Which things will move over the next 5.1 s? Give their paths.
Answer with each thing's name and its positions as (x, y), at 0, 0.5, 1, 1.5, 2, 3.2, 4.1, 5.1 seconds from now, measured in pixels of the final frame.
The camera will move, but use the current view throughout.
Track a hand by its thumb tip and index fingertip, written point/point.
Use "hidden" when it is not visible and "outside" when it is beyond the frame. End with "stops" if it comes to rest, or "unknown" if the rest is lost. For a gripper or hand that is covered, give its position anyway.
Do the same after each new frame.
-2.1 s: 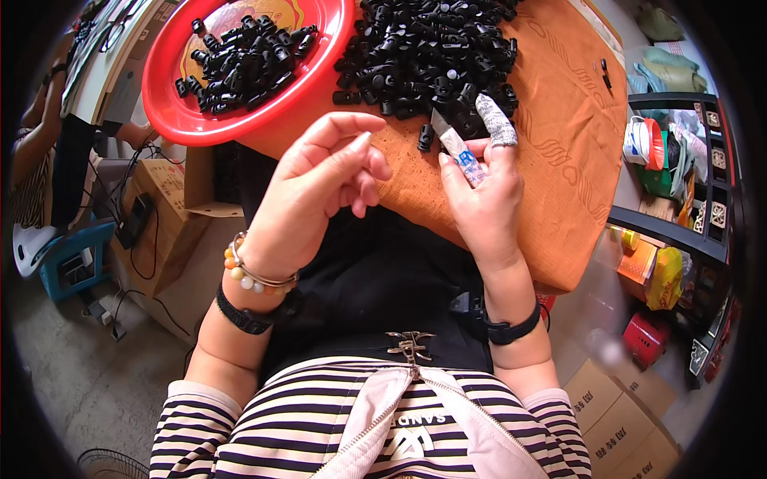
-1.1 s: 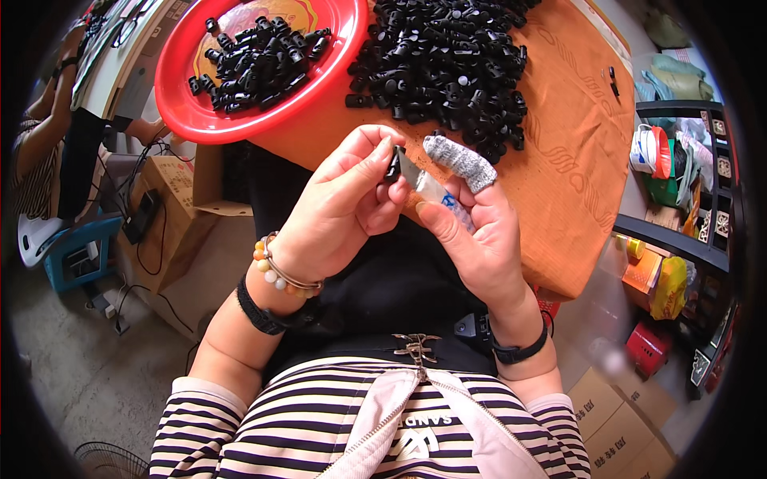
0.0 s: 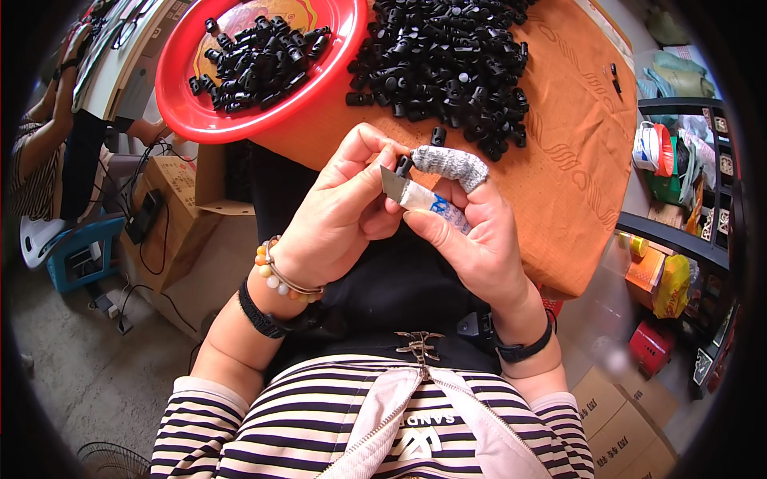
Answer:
small utility knife with white and blue handle: (422, 199) (430, 187) (431, 157) (425, 194) (422, 196) (421, 198) (423, 153) (457, 148)
small black plastic part: (403, 168) (395, 182) (413, 184) (397, 162) (400, 165) (400, 166) (395, 187) hidden
left hand: (383, 153)/(395, 154) (385, 153)/(401, 154) (401, 158)/(411, 169) (383, 151)/(396, 146) (383, 153)/(398, 151) (384, 147)/(394, 155) (386, 156)/(400, 163) (215, 72)/(239, 36)
right hand: (421, 213)/(420, 160) (427, 204)/(429, 156) (421, 177)/(429, 123) (421, 203)/(427, 156) (418, 208)/(421, 159) (423, 213)/(421, 162) (407, 163)/(426, 107) (440, 154)/(479, 109)

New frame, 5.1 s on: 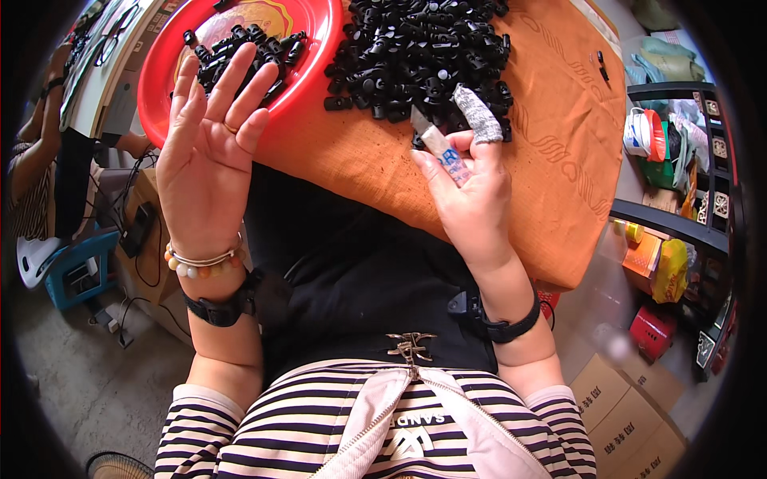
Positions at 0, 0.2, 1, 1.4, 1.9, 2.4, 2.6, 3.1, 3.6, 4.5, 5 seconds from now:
small utility knife with white and blue handle: (440, 146) (430, 143) (437, 167) (426, 183) (436, 176) (420, 182) (421, 180) (425, 175) (432, 176) (406, 201) (404, 207)
small black plastic part: (418, 140) (416, 145) (409, 167) (396, 184) (387, 186) (391, 183) (392, 182) (389, 181) (382, 179) (376, 174) (373, 182)
left hand: (189, 88)/(212, 49) (254, 108)/(282, 77) (390, 164)/(401, 154) (384, 169)/(408, 156) (374, 166)/(406, 163) (381, 173)/(381, 166) (379, 163)/(388, 169) (376, 161)/(386, 170) (369, 162)/(394, 162) (362, 155)/(373, 161) (359, 162)/(368, 170)
right hand: (422, 154)/(460, 105) (426, 147)/(460, 93) (416, 181)/(445, 109) (401, 201)/(418, 159) (410, 194)/(427, 140) (398, 197)/(416, 135) (400, 191)/(406, 148) (406, 186)/(407, 155) (412, 185)/(410, 146) (398, 210)/(402, 161) (401, 223)/(397, 172)

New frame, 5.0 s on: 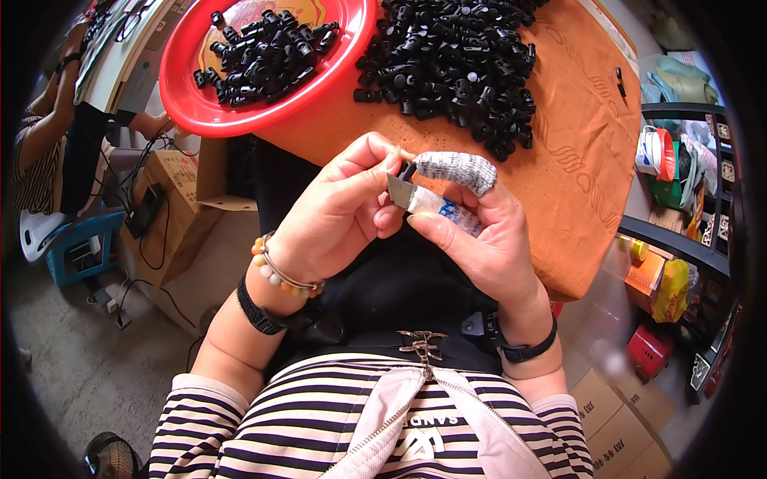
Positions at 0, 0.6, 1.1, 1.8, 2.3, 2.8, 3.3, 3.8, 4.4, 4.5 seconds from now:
small utility knife with white and blue handle: (429, 202) (445, 158) (439, 171) (425, 201) (426, 201) (437, 183) (434, 143) (466, 145) (533, 138) (533, 138)
small black plastic part: (406, 174) (408, 181) (404, 175) (405, 170) (403, 172) (398, 177) (406, 182) (376, 153) (337, 6) (337, 6)
left hand: (389, 154)/(397, 163) (397, 159)/(403, 170) (392, 154)/(398, 164) (387, 148)/(392, 160) (387, 152)/(390, 162) (387, 154)/(391, 163) (398, 157)/(401, 165) (353, 131)/(377, 135) (290, 102)/(315, 70) (307, 107)/(330, 78)
right hand: (425, 218)/(425, 168) (450, 185)/(456, 130) (442, 188)/(443, 138) (422, 213)/(424, 167) (424, 215)/(421, 169) (436, 202)/(433, 157) (420, 164)/(437, 112) (445, 156)/(464, 116) (527, 147)/(552, 116) (528, 147)/(553, 116)

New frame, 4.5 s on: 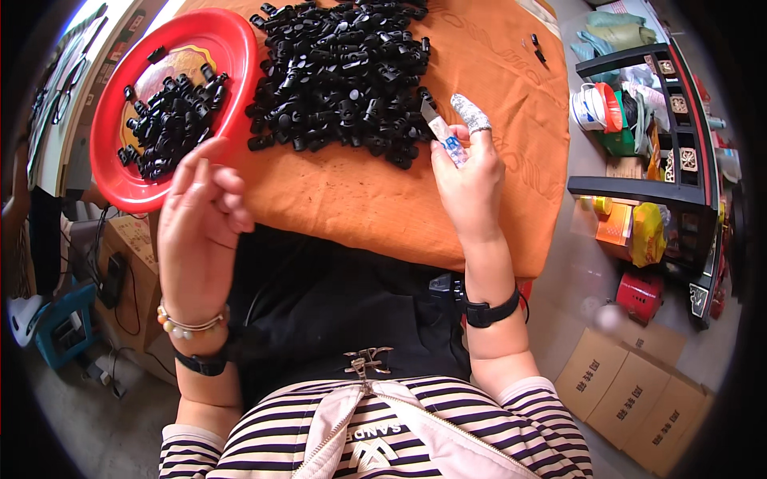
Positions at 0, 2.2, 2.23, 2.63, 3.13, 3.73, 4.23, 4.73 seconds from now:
small utility knife with white and blue handle: (443, 133) (342, 234) (342, 234) (340, 236) (339, 237) (339, 237) (361, 205) (340, 180)
small black plastic part: hidden (316, 204) (316, 205) (318, 205) (316, 208) (314, 208) (313, 215) (324, 226)
left hand: (201, 175)/(221, 137) (295, 199)/(311, 192) (295, 200)/(311, 192) (298, 198)/(312, 193) (295, 202)/(307, 195) (294, 202)/(304, 198) (296, 201)/(311, 199) (307, 206)/(320, 197)
right hand: (440, 144)/(460, 105) (340, 249)/(339, 204) (340, 249)/(339, 205) (338, 250)/(339, 203) (338, 257)/(335, 211) (338, 252)/(332, 212) (367, 216)/(354, 180) (327, 208)/(332, 146)

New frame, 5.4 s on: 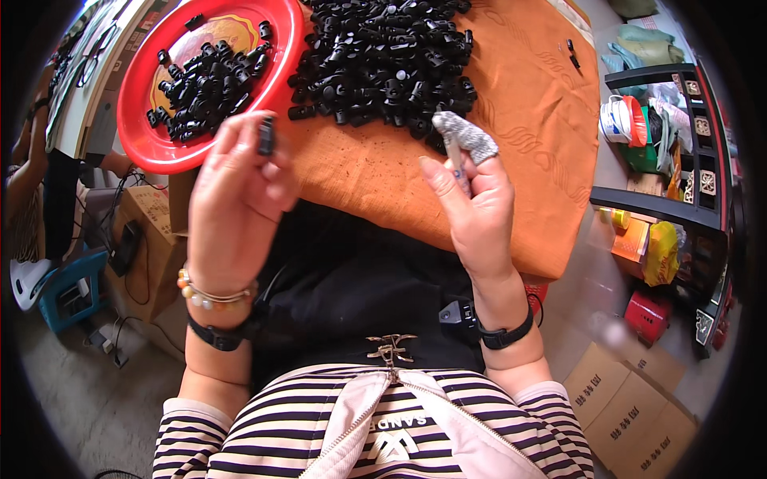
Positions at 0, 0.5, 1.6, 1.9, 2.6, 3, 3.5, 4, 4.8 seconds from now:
small utility knife with white and blue handle: (454, 153) (473, 145) (480, 145) (483, 146) (463, 133) (458, 252) (452, 374) (389, 443) (373, 410)
small black plastic part: hidden hidden hidden hidden hidden (395, 281) (377, 373) (315, 430) (348, 392)
left hand: (246, 134)/(274, 112) (174, 131)/(197, 91) (408, 235)/(409, 218) (406, 243)/(405, 227) (393, 303)/(401, 278) (336, 352)/(343, 300) (350, 422)/(372, 382) (282, 452)/(335, 444) (318, 414)/(327, 395)
right hand: (428, 166)/(439, 128) (452, 155)/(477, 122) (451, 154)/(475, 112) (455, 154)/(474, 113) (442, 148)/(456, 107) (427, 293)/(433, 199) (409, 399)/(418, 342) (403, 470)/(383, 410) (337, 432)/(352, 362)

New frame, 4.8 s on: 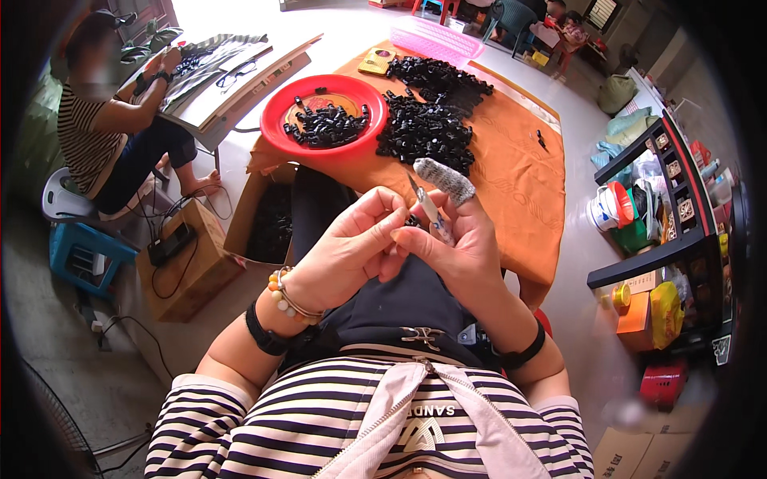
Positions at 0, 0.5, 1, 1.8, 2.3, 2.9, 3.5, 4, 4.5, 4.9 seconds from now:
small utility knife with white and blue handle: (429, 208) (441, 210) (427, 218) (415, 236) (413, 236) (412, 237) (413, 235) (442, 204) (428, 198) (431, 197)
small black plastic part: (411, 222) (404, 219) (396, 217) (400, 210) (398, 210) (399, 211) (396, 211) (392, 214) (403, 230) (405, 229)
left hand: (396, 215)/(401, 213) (403, 216)/(414, 225) (386, 203)/(409, 197) (385, 208)/(406, 197) (384, 203)/(403, 199) (386, 201)/(402, 202) (382, 201)/(401, 200) (385, 208)/(405, 199) (401, 216)/(419, 219) (401, 216)/(419, 216)
right hand: (403, 235)/(423, 168) (424, 224)/(428, 184) (432, 230)/(431, 188) (415, 252)/(417, 218) (414, 253)/(417, 217) (415, 254)/(415, 217) (415, 249)/(412, 219) (448, 216)/(435, 194) (414, 215)/(421, 174) (417, 210)/(422, 176)

